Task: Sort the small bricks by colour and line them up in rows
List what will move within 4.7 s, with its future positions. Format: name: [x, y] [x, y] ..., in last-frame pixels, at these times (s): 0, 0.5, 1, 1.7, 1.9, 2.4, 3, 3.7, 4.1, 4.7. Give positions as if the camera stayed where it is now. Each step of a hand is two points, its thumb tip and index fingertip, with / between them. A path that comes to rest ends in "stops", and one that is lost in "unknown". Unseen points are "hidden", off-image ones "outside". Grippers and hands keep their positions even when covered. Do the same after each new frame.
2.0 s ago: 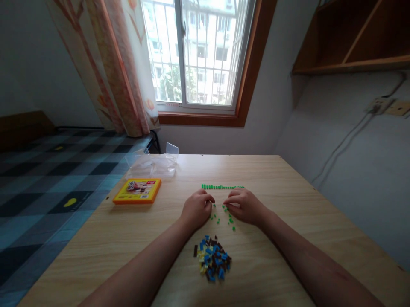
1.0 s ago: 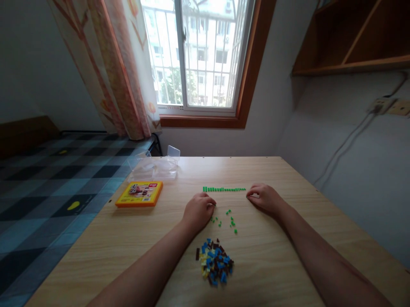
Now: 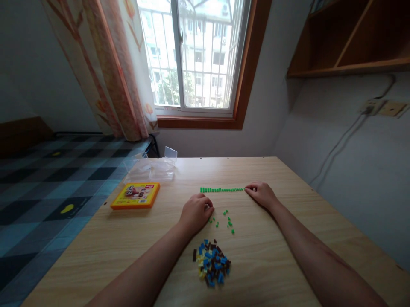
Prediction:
small green brick: hidden hidden [213, 209] [215, 206] [235, 189] [248, 189] stops
left hand: [211, 208]/[212, 209] [211, 208]/[212, 210] [206, 207]/[212, 210] [207, 205]/[215, 207] [205, 204]/[213, 205] [204, 203]/[213, 203] [205, 204]/[213, 205] [212, 212]/[225, 213] [214, 213]/[224, 216] [214, 216]/[226, 215]
right hand: [246, 189]/[245, 190] [246, 189]/[245, 190] [238, 191]/[236, 194] [218, 205]/[216, 208] [238, 190]/[236, 192] [250, 188]/[248, 190] [249, 188]/[247, 189] [238, 197]/[235, 199] [231, 210]/[227, 213] [233, 210]/[231, 211]

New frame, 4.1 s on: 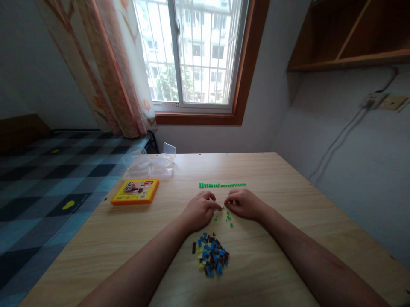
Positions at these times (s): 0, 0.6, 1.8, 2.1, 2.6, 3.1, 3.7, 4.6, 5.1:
small green brick: [225, 206] [229, 203] [247, 184] stops
small green brick: [223, 209] [223, 209] [216, 207] [216, 207] [216, 207] [218, 207] [236, 187] [249, 184] [249, 184]
left hand: [212, 208]/[222, 211] [213, 210]/[224, 209] [211, 199]/[217, 198] [211, 200]/[217, 198] [207, 203]/[216, 206] [201, 195]/[210, 195] [200, 194]/[207, 193] stops
right hand: [229, 204]/[225, 208] [231, 205]/[230, 206] [249, 184]/[247, 184] [249, 184]/[247, 184] [242, 185]/[239, 185] [223, 205]/[218, 207] [238, 188]/[236, 189] [251, 183]/[249, 184] [251, 183]/[249, 184]

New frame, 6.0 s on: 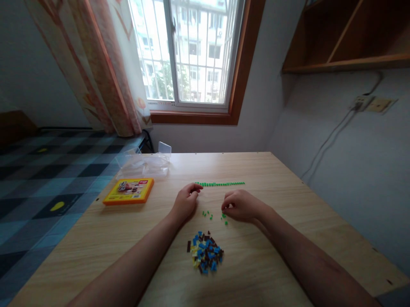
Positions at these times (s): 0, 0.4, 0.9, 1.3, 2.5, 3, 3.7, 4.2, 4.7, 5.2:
small green brick: [223, 211] [223, 208] [250, 179] [246, 182] stops
small green brick: [224, 215] [224, 215] [224, 215] [224, 215] [224, 215] [223, 214] [221, 205] [241, 187] [250, 180] [251, 181]
left hand: [196, 194]/[202, 189] [197, 194]/[203, 189] [196, 194]/[202, 190] [197, 194]/[202, 190] [197, 193]/[203, 190] [197, 193]/[203, 190] [197, 193]/[203, 190] [200, 196]/[206, 195] [196, 214]/[202, 213] [196, 212]/[198, 214]
right hand: [227, 210]/[223, 213] [227, 207]/[223, 210] [251, 178]/[250, 179] [248, 183]/[247, 183] [229, 205]/[226, 206] [226, 209]/[223, 213] [226, 209]/[220, 209] [242, 190]/[240, 190] [249, 183]/[249, 183] [251, 182]/[248, 182]

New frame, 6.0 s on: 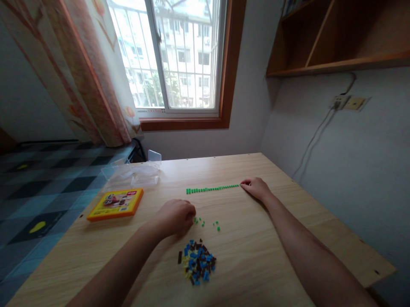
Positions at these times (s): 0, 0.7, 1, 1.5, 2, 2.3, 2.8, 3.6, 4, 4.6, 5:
small green brick: [217, 223] [217, 223] [217, 223] [217, 223] [217, 223] [217, 223] [218, 223] [217, 212] stops
left hand: [188, 220]/[191, 223] [190, 218]/[191, 222] [189, 219]/[191, 221] [192, 209]/[193, 210] [199, 215]/[197, 214] [197, 209]/[193, 214] [198, 207]/[192, 214] [198, 206]/[193, 213] [198, 207]/[193, 214] [198, 207]/[193, 214] [203, 221]/[204, 223]
right hand: [242, 185]/[241, 185] [242, 185]/[241, 185] [242, 185]/[241, 185] [249, 176]/[247, 179] [234, 189]/[233, 193] [225, 219]/[220, 221] [221, 224]/[219, 227] [221, 214]/[216, 211] [224, 229]/[219, 232] [224, 227]/[219, 232] [228, 225]/[224, 231]

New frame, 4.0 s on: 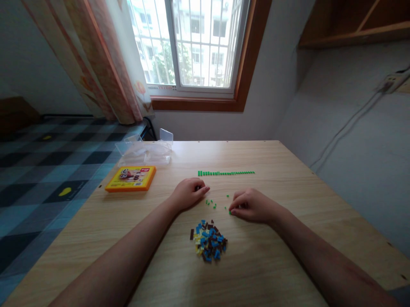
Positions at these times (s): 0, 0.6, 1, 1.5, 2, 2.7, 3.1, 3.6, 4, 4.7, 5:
small green brick: [227, 196] [227, 196] [227, 196] [227, 196] [227, 196] [227, 196] [226, 195] [218, 193] stops
small green brick: [231, 212] [230, 212] [231, 214] [231, 213] [232, 210] [233, 200] [233, 200] [233, 200] [231, 200] [231, 190] [228, 193]
left hand: [208, 188]/[203, 194] [208, 188]/[203, 194] [213, 203]/[215, 204] [212, 206]/[215, 209] [216, 205]/[219, 207] [210, 189]/[213, 191] [209, 190]/[212, 192] [214, 194]/[216, 196] [210, 184]/[213, 188] [207, 181]/[210, 186] [208, 181]/[211, 186]
right hand: [234, 212]/[229, 214] [235, 210]/[229, 214] [238, 209]/[234, 214] [238, 214]/[231, 217] [237, 212]/[232, 216] [235, 195]/[230, 196] [230, 197]/[224, 196] [238, 196]/[233, 197] [236, 201]/[231, 203] [233, 192]/[229, 193] [230, 195]/[225, 196]

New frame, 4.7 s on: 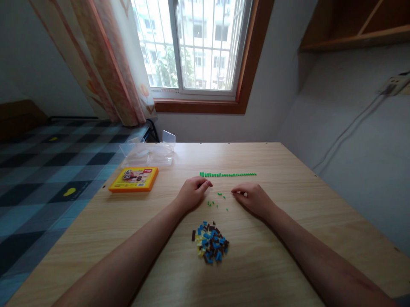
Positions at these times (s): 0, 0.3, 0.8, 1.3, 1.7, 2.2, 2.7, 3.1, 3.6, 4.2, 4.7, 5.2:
small green brick: [233, 192] [230, 195] [230, 196] [232, 195] [229, 195] [236, 191] [259, 172] stops
left hand: [209, 182]/[212, 187] [210, 183]/[213, 188] [208, 182]/[211, 187] [204, 181]/[207, 186] [203, 180]/[205, 187] [200, 178]/[201, 185] [199, 177]/[200, 184] [199, 176]/[200, 184] [201, 177]/[202, 184] [201, 179]/[203, 185] [213, 192]/[217, 194] [209, 193]/[211, 197]
right hand: [235, 194]/[231, 195] [232, 197]/[227, 198] [233, 197]/[231, 198] [235, 196]/[231, 197] [232, 195]/[228, 196] [236, 192]/[234, 195] [260, 172]/[257, 173] [260, 173]/[255, 174] [258, 174]/[254, 175] [260, 174]/[255, 174] [228, 196]/[222, 195] [237, 199]/[233, 198]

